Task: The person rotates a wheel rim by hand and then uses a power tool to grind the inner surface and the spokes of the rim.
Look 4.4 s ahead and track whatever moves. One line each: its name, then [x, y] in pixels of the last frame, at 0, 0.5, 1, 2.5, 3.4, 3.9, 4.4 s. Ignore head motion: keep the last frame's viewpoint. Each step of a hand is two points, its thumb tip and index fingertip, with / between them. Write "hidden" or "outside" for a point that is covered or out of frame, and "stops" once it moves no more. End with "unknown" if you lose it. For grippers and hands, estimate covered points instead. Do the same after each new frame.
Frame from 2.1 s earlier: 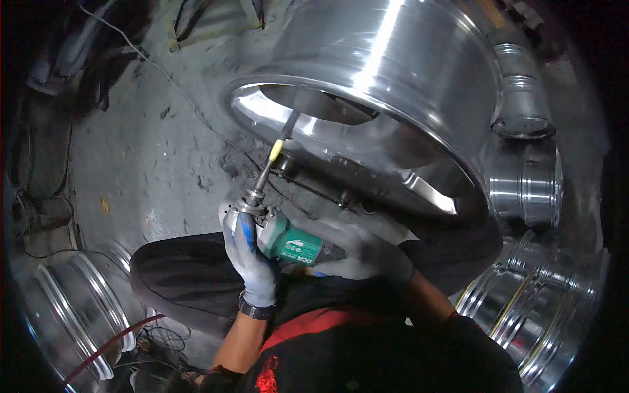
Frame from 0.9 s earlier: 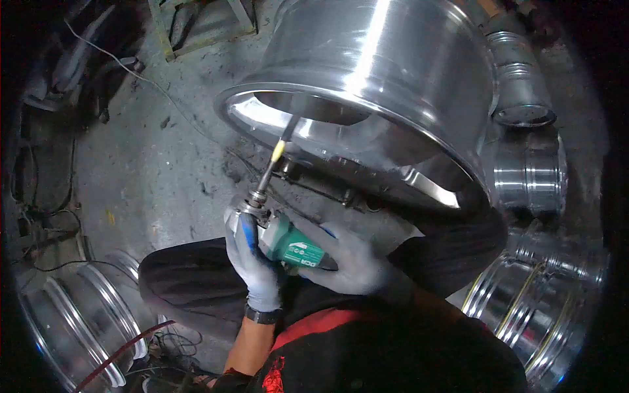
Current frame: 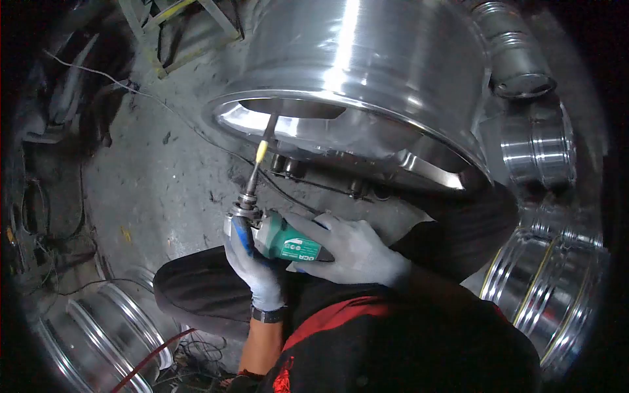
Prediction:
green angle grinder with long sanding bit: [271, 235] [256, 234] [277, 239] [235, 231] [258, 237] [271, 238] [244, 232]
left hand: [251, 222]/[247, 209] [228, 220]/[234, 208] [258, 224]/[253, 213] [218, 217]/[216, 206] [244, 224]/[237, 212] [237, 222]/[247, 211] [237, 218]/[221, 207]
right hand: [303, 266]/[292, 210] [289, 264]/[277, 209] [304, 272]/[295, 216] [269, 261]/[255, 207] [289, 265]/[276, 213] [298, 270]/[285, 217] [276, 261]/[258, 206]

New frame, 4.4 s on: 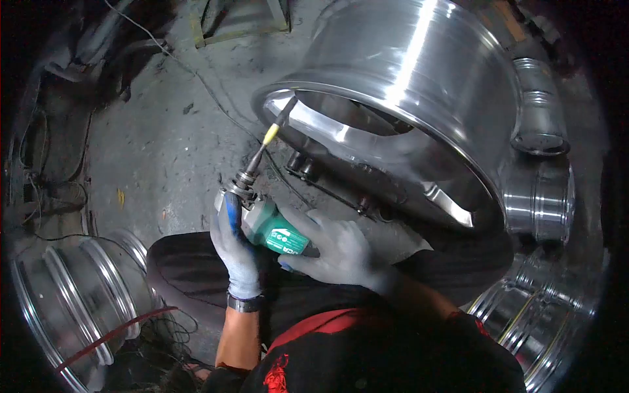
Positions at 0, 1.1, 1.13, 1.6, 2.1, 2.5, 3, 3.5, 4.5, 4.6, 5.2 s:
green angle grinder with long sanding bit: [261, 222] [266, 223] [266, 223] [254, 220] [276, 225] [259, 218] [289, 233] [257, 223] [306, 245] [310, 245] [271, 229]
left hand: [256, 206]/[241, 190] [244, 202]/[244, 189] [239, 200]/[246, 188] [248, 214]/[227, 188] [276, 212]/[257, 195] [255, 215]/[231, 188] [264, 214]/[272, 201] [258, 213]/[231, 194] [290, 229]/[288, 216] [296, 231]/[292, 215] [239, 213]/[254, 202]
right hand: [288, 259]/[285, 199] [284, 262]/[281, 206] [284, 262]/[282, 207] [281, 258]/[271, 204] [290, 262]/[291, 214] [286, 255]/[284, 204] [305, 271]/[307, 220] [285, 259]/[280, 205] [325, 278]/[327, 229] [327, 280]/[330, 230] [299, 266]/[295, 211]

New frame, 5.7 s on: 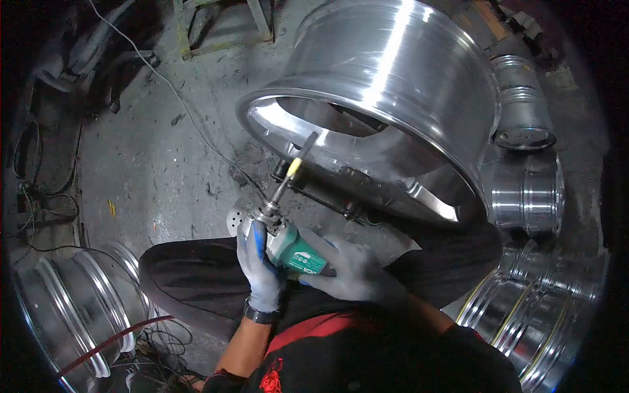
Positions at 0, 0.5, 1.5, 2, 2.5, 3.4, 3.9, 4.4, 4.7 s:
green angle grinder with long sanding bit: [284, 245] [282, 244] [276, 243] [286, 246] [248, 231] [281, 242] [287, 244] [300, 247] [298, 248]
left hand: [263, 226]/[263, 214] [258, 226]/[258, 212] [252, 224]/[255, 211] [255, 225]/[265, 217] [240, 218]/[223, 204] [248, 225]/[261, 217] [259, 227]/[268, 215] [272, 226]/[272, 214] [269, 227]/[269, 217]
right hand: [306, 277]/[306, 227] [303, 277]/[301, 228] [303, 277]/[298, 225] [307, 280]/[304, 227] [282, 265]/[273, 207] [308, 277]/[303, 222] [316, 279]/[311, 225] [325, 280]/[318, 226] [325, 278]/[318, 224]

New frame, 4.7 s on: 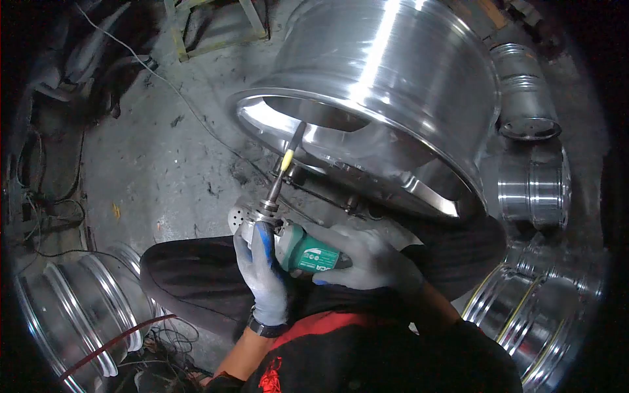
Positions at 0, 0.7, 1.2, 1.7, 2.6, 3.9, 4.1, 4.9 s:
green angle grinder with long sanding bit: [291, 247] [301, 249] [294, 267] [291, 290] [298, 253] [287, 244] [275, 242] [279, 241]
left hand: [261, 226]/[262, 216] [279, 231]/[288, 218] [269, 260]/[275, 236] [274, 293]/[277, 280] [279, 233]/[282, 226] [267, 226]/[267, 216] [254, 223]/[258, 214] [257, 220]/[260, 212]
right hand: [320, 277]/[310, 222] [329, 277]/[319, 224] [320, 286]/[311, 236] [330, 298]/[312, 262] [318, 273]/[318, 226] [304, 268]/[304, 217] [297, 262]/[294, 211] [297, 263]/[296, 210]

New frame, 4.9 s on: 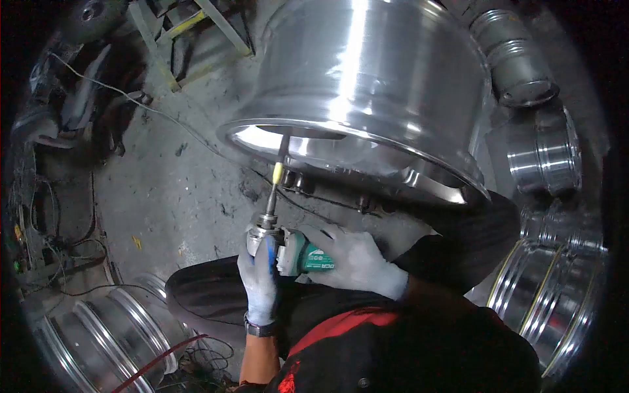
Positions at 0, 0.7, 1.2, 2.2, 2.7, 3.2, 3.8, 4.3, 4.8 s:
green angle grinder with long sanding bit: [290, 253] [267, 247] [292, 253] [264, 245] [254, 244] stops
left hand: [265, 236]/[268, 228] [244, 233]/[251, 225] [269, 236]/[271, 227] [239, 230]/[247, 222] [246, 236]/[229, 220] [225, 229]/[233, 223] [226, 222]/[231, 215] [225, 228]/[229, 221] [222, 225]/[229, 219]
right hand: [311, 271]/[302, 221] [293, 266]/[285, 221] [309, 273]/[304, 225] [283, 265]/[279, 222] [272, 263]/[270, 224] [273, 262]/[269, 220] [273, 260]/[266, 216] [275, 260]/[259, 212] [273, 260]/[263, 216]

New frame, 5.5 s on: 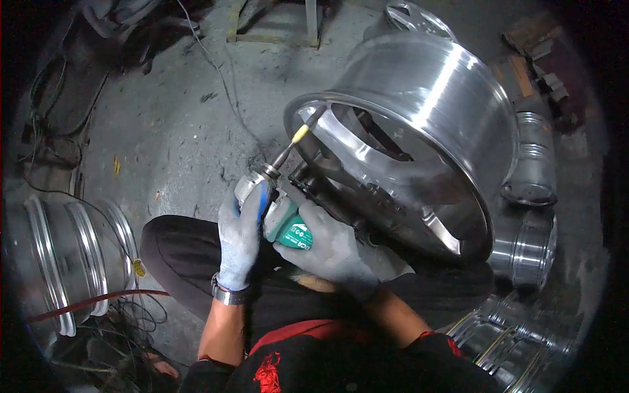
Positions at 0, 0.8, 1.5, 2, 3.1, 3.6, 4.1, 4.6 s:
left hand: [260, 184]/[261, 183] [260, 185]/[260, 182] [265, 194]/[264, 184] [268, 204]/[264, 183] [273, 196]/[274, 189] [279, 206]/[269, 185] [265, 202]/[263, 181] [274, 206]/[267, 189]
right hand: [282, 244]/[294, 194] [283, 242]/[297, 194] [285, 242]/[300, 201] stops

